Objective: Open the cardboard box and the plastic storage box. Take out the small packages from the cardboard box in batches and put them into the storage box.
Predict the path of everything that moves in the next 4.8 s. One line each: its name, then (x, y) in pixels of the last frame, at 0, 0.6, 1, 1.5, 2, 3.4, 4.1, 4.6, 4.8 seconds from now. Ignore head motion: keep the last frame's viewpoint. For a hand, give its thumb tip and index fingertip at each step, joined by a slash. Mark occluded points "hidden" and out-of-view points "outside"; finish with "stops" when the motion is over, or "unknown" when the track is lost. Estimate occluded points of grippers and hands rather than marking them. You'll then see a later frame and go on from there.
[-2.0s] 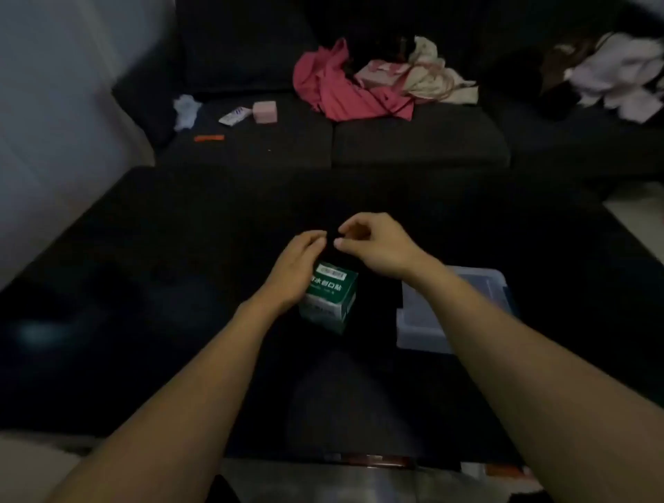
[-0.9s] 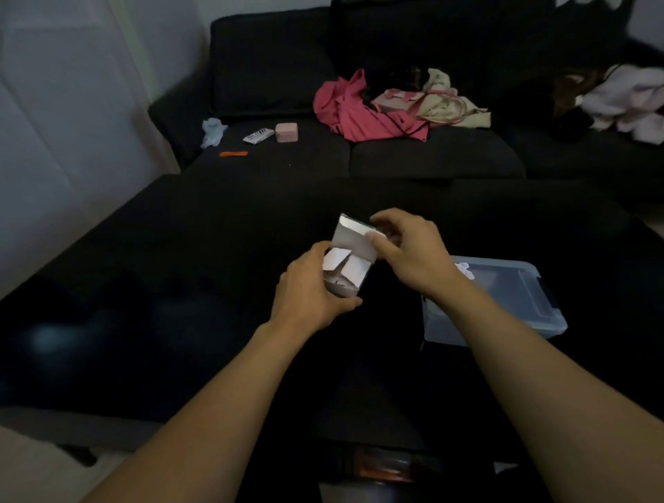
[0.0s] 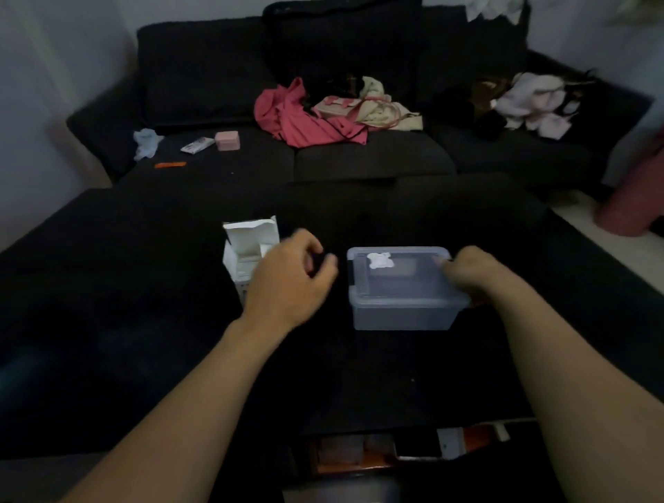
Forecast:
green and white cardboard box: (247, 270) (247, 270) (247, 270) (247, 270) (250, 272) (265, 290) stops
clear plastic storage box: (405, 298) (367, 308) (361, 304) (358, 295) stops
clear plastic lid with white sticker: (405, 274) (367, 285) (360, 281) (448, 248) (463, 280) stops
left hand: (328, 251)/(315, 249) (311, 265)/(312, 276) (300, 288)/(307, 276) (298, 259)/(297, 273) (238, 259)/(221, 255) (252, 276)/(246, 282) (257, 273)/(253, 282) (262, 268)/(245, 250) (265, 268)/(236, 232)
right hand: (439, 261)/(454, 278) (364, 317)/(369, 243) (364, 312)/(371, 245) (419, 249)/(469, 244) (275, 257)/(270, 246) (289, 266)/(274, 266) (270, 267)/(273, 273) (268, 252)/(273, 252) (274, 238)/(275, 231)

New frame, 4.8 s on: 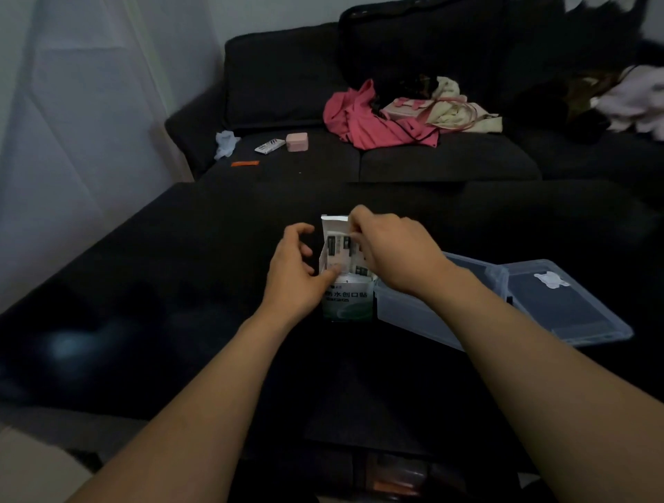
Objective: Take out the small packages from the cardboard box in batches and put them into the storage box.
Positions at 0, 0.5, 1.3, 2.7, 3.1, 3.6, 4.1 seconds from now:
clear plastic storage box: (435, 305) (435, 305) (435, 305) (435, 305) (435, 305) (442, 302) (453, 301)
bunch of small white and green packets: (344, 253) (352, 236) (355, 223) (421, 240) (430, 241) (434, 279) (412, 287)
left hand: (339, 266)/(314, 227) (349, 244)/(339, 228) (339, 220)/(349, 223) (430, 256)/(435, 250) (435, 270)/(414, 243) (412, 322)/(402, 294) (424, 313)/(411, 307)
right hand: (353, 236)/(354, 228) (362, 214)/(367, 209) (380, 213)/(377, 212) (411, 215)/(405, 219) (408, 252)/(406, 243) (416, 284)/(430, 274) (409, 302)/(415, 297)

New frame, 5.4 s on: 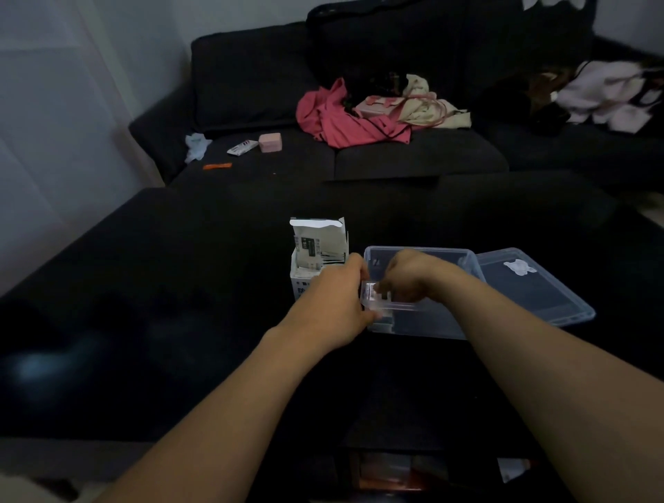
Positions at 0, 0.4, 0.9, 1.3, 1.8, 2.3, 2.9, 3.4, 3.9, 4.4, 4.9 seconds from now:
green and white cardboard box: (311, 270) (311, 270) (321, 285) (322, 287) (323, 287) (322, 288) (320, 286) (320, 282) (319, 284) stops
bunch of small white and green packets: hidden (311, 250) (314, 249) (320, 263) (321, 260) (316, 263) stops
left hand: (384, 313)/(374, 279) (294, 262)/(281, 241) (300, 270)/(305, 240) (306, 273)/(309, 248) (307, 270)/(311, 242) (308, 269)/(312, 242) (304, 272)/(310, 242) (309, 261)/(311, 237) (313, 253)/(309, 251) (309, 255)/(303, 257) (307, 251)/(301, 256)
right hand: (375, 286)/(383, 285) (308, 247)/(313, 232) (319, 240)/(322, 240) (328, 266)/(330, 254) (330, 262)/(332, 252) (327, 264)/(327, 250) (324, 262)/(321, 253) (329, 253)/(331, 255) (334, 264)/(327, 251) (335, 269)/(326, 256) (331, 263)/(318, 248)

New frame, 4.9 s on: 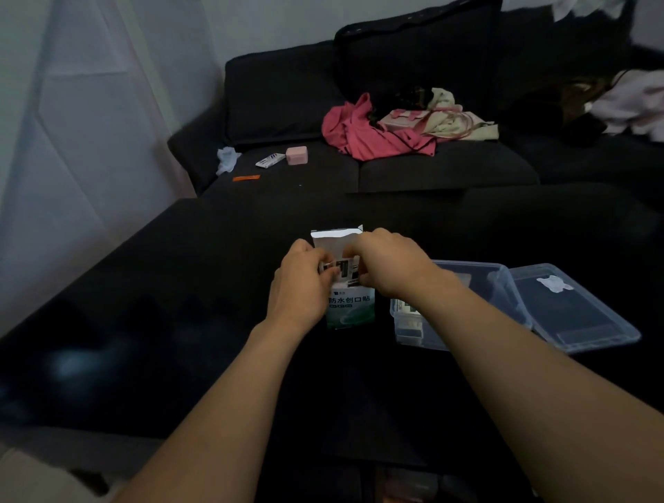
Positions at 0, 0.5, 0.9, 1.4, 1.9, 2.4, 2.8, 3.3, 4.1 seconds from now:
green and white cardboard box: (350, 296) (359, 279) stops
bunch of small white and green packets: (344, 271) (350, 260) (350, 240) (368, 249) (378, 247) (403, 266) (412, 258) (418, 253) (425, 293)
left hand: (336, 262)/(330, 266) (337, 248)/(334, 246) (334, 221)/(341, 220) (353, 235)/(366, 229) (339, 211)/(361, 221) (412, 238)/(426, 238) (432, 254)/(450, 249) (426, 263)/(409, 244) (420, 327)/(415, 294)
right hand: (359, 275)/(347, 259) (359, 244)/(347, 234) (358, 214)/(349, 207) (390, 218)/(381, 208) (405, 250)/(405, 249) (389, 215)/(380, 213) (401, 215)/(388, 233) (415, 248)/(407, 237) (416, 294)/(425, 288)

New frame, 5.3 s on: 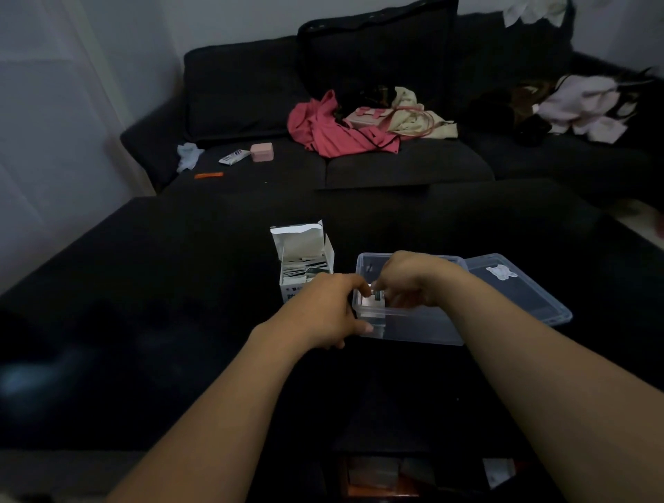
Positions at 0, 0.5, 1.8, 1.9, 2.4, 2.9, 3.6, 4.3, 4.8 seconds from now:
green and white cardboard box: (303, 270) (303, 270) (306, 290) (307, 290) stops
bunch of small white and green packets: hidden hidden hidden hidden (304, 264) (306, 253) (286, 231) (311, 228) (337, 267)
left hand: (372, 327)/(374, 294) (279, 263)/(269, 255) (292, 273)/(285, 267) (293, 270)/(286, 266) (300, 266)/(291, 241) (295, 242)/(293, 244) (238, 224)/(237, 222) (282, 223)/(291, 208) (329, 232)/(365, 252)
right hand: (373, 285)/(380, 288) (300, 259)/(292, 255) (316, 265)/(307, 265) (314, 262)/(306, 266) (311, 252)/(305, 251) (328, 247)/(311, 242) (348, 203)/(336, 198) (356, 203)/(348, 195) (349, 230)/(335, 227)

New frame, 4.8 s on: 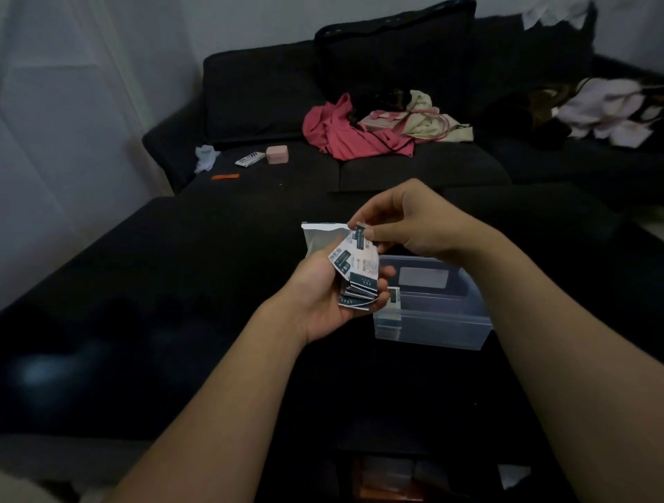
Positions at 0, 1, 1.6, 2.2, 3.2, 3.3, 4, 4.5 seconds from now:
green and white cardboard box: (322, 244) (322, 244) (322, 244) (322, 244) (322, 244) (322, 244) (322, 244) (327, 287)
bunch of small white and green packets: (356, 269) (368, 270) (358, 258) (391, 252) (415, 309) (415, 309) (414, 322) (414, 322)
left hand: (349, 234)/(384, 254) (390, 243)/(401, 268) (380, 273)/(380, 262) (400, 271)/(386, 246) (399, 319)/(387, 310) (401, 319)/(388, 310) (380, 275)/(373, 257) (312, 281)/(312, 254)
right hand: (369, 232)/(354, 229) (374, 235)/(362, 232) (331, 245)/(331, 257) (388, 260)/(379, 258) (411, 308)/(414, 306) (411, 308)/(414, 303) (410, 262)/(406, 252) (323, 259)/(319, 256)

